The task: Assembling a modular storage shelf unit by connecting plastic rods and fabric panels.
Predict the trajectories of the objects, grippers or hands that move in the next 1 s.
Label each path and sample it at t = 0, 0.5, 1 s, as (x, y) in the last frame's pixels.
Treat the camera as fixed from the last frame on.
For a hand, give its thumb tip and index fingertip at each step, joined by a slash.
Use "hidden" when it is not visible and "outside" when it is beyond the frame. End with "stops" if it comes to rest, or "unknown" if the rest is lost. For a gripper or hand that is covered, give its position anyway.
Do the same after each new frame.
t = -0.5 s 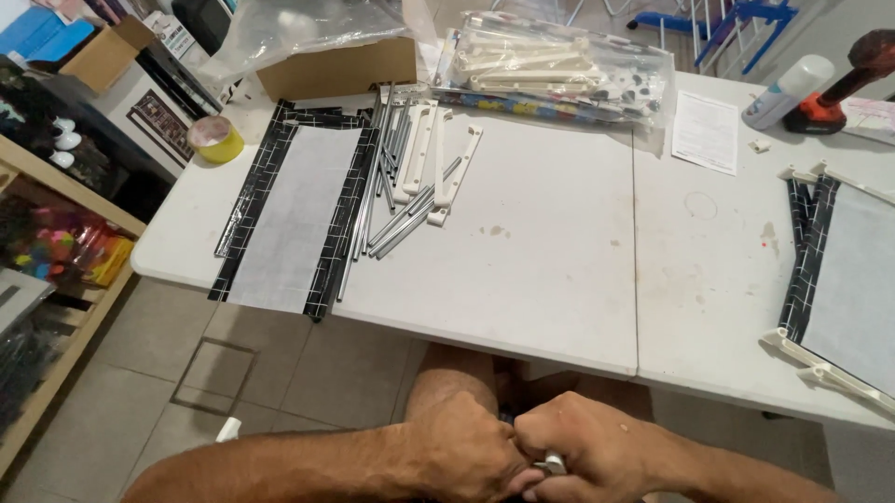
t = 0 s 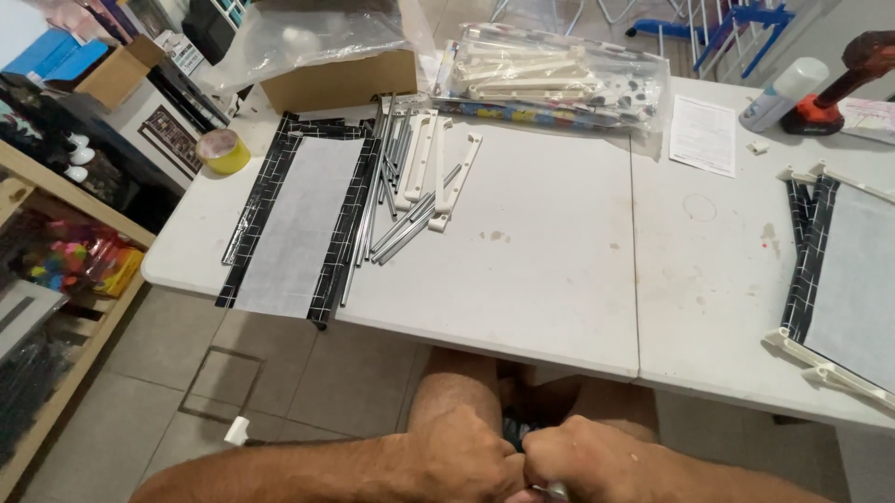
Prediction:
white plastic connector bar: (557, 490) (729, 446) (532, 241)
metal rod shelf section with white end connector: (385, 464) (321, 456) (298, 496)
left hand: (516, 485)/(503, 471) (464, 442)/(440, 436) (409, 434)/(374, 451)
right hand: outside/(558, 489) (680, 447)/(692, 445) (579, 269)/(586, 269)

